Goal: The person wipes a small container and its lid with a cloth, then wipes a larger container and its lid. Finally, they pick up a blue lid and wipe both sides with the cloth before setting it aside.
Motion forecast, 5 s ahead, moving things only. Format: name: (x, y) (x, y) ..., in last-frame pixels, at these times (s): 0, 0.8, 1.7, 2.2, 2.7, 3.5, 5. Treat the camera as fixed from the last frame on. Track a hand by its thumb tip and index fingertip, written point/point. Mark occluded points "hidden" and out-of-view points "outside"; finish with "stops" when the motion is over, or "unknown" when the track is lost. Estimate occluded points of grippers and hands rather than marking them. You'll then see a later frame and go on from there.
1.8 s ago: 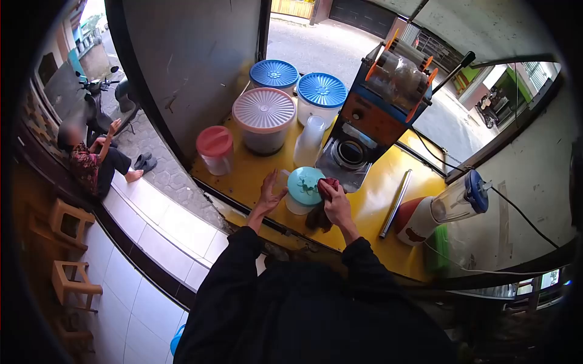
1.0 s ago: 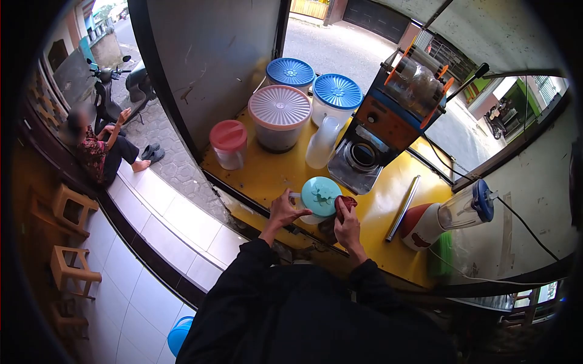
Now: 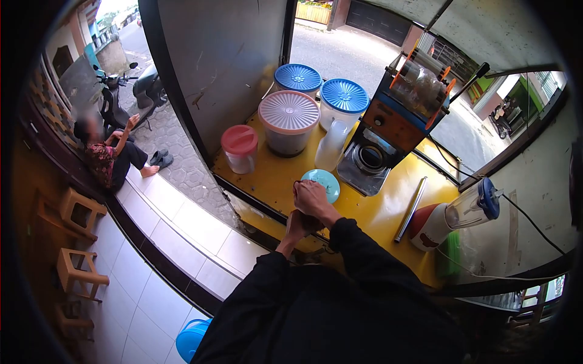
small clear jug with teal lid: (322, 190) (328, 200) (316, 191) (296, 167) stops
small clear jug with pink-red lid: (240, 148) (240, 148) (240, 148) (240, 148) (240, 148) (252, 160) (316, 202)
dark red cloth: (308, 217) (313, 195) (319, 232) (364, 237) stops
left hand: (317, 219)/(311, 215) (324, 220)/(314, 212) (317, 210)/(308, 211) (299, 185)/(286, 192) (262, 167)/(237, 160) (244, 170)/(250, 178) (296, 214)/(299, 222)
right hand: (297, 194)/(298, 190) (318, 168)/(315, 168) (320, 217)/(307, 211) (357, 246)/(367, 233) (353, 247)/(367, 231) (355, 247)/(366, 232) (362, 244)/(364, 232)

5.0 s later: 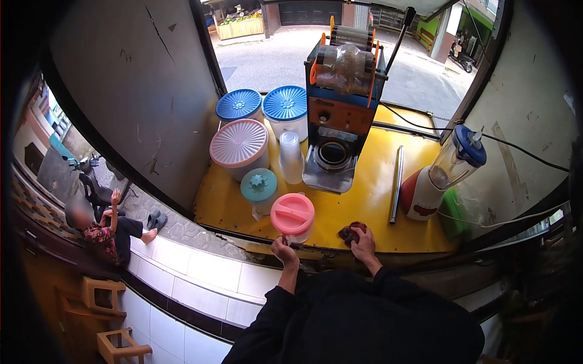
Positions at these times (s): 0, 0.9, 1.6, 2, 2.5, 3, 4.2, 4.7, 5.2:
dark red cloth: (352, 233) (303, 227) (329, 236) (305, 237) (310, 250) (315, 245) (318, 242) (305, 247) (317, 243)
left hand: (277, 236)/(283, 243) (292, 234)/(298, 241) (292, 233)/(294, 234) (295, 233)/(303, 233) (299, 233)/(304, 236) stops
right hand: (355, 240)/(354, 228) (306, 227)/(300, 210) (340, 210)/(331, 201) (304, 229)/(297, 200) (291, 235)/(280, 204) (307, 230)/(305, 213) (314, 226)/(314, 216) (285, 232)/(279, 215) (315, 230)/(309, 221)

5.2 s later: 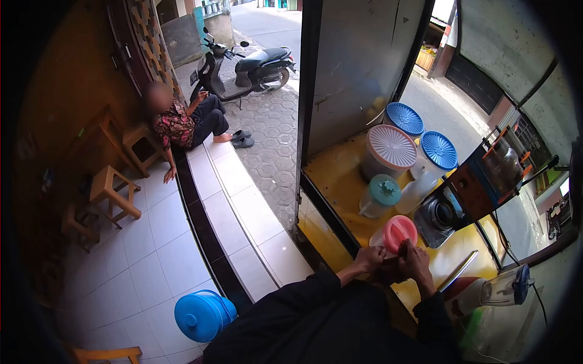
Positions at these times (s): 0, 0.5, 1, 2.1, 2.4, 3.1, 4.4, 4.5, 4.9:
dark red cloth: (394, 268) (392, 267) (385, 269) (389, 266) (395, 265) (396, 266) (403, 251) (402, 252) (407, 252)
right hand: (402, 257)/(404, 247) (399, 257)/(404, 244) (386, 248)/(392, 224) (393, 252)/(397, 236) (396, 255)/(398, 239) (404, 263)/(407, 249) (383, 249)/(391, 230) (381, 249)/(391, 228) (397, 263)/(404, 249)

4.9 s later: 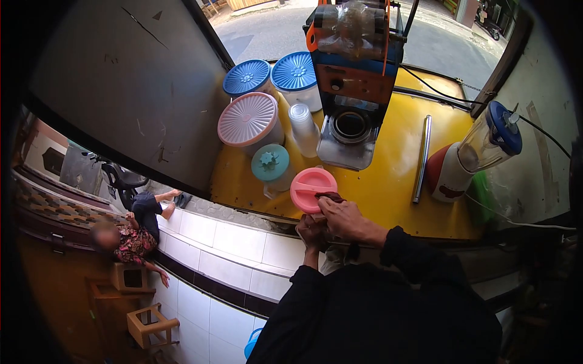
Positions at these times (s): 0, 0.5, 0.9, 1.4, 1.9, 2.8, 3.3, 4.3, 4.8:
dark red cloth: (331, 204) (345, 210) (336, 213) (350, 212) (341, 212) (347, 211) (335, 213) (343, 220) (341, 228)
right hand: (329, 221)/(325, 204) (349, 187)/(345, 176) (309, 181)/(306, 166) (344, 186)/(337, 174) (328, 191)/(320, 168) (333, 184)/(328, 171) (335, 204)/(318, 187) (321, 224)/(319, 212) (318, 218)/(313, 202)

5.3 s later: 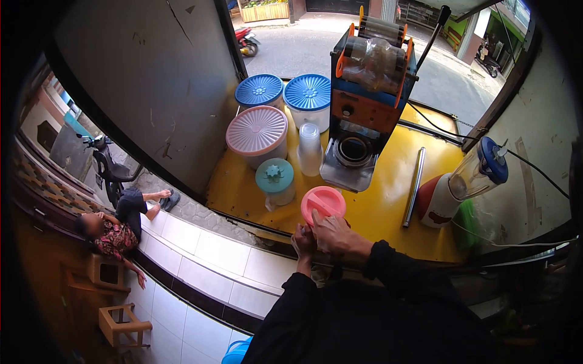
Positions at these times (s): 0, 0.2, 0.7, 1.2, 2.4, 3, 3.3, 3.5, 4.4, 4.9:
dark red cloth: (335, 242) (338, 229) (334, 225) (337, 233) (335, 238) (343, 241) (347, 232) (338, 231) stops
right hand: (318, 234)/(318, 222) (319, 238)/(317, 211) (300, 232)/(301, 204) (331, 241)/(334, 227) (336, 226)/(323, 223) (358, 242)/(349, 236) (350, 214)/(346, 202) (335, 215)/(327, 203) (315, 229)/(314, 216) (331, 230)/(329, 220)

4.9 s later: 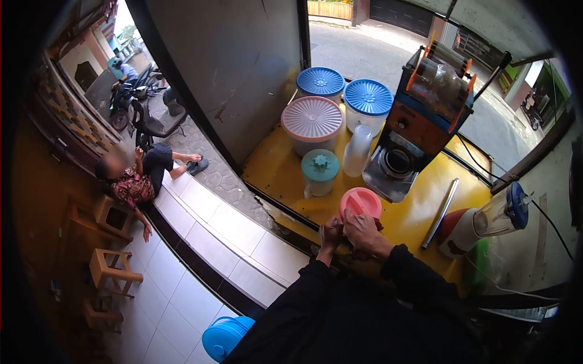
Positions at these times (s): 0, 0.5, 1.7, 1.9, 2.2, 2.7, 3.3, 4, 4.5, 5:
dark red cloth: (363, 238) (359, 245) (367, 233) (368, 229) (371, 228) (366, 231) (369, 234) (358, 220) (361, 224) (365, 242)
right hand: (357, 232)/(359, 222) (359, 226)/(357, 211) (365, 216)/(370, 206) (354, 203)/(359, 197) (355, 200)/(357, 197) (358, 203)/(365, 200) (367, 210)/(371, 205) (351, 201)/(360, 190) (354, 204)/(362, 196) (381, 245)/(380, 239)

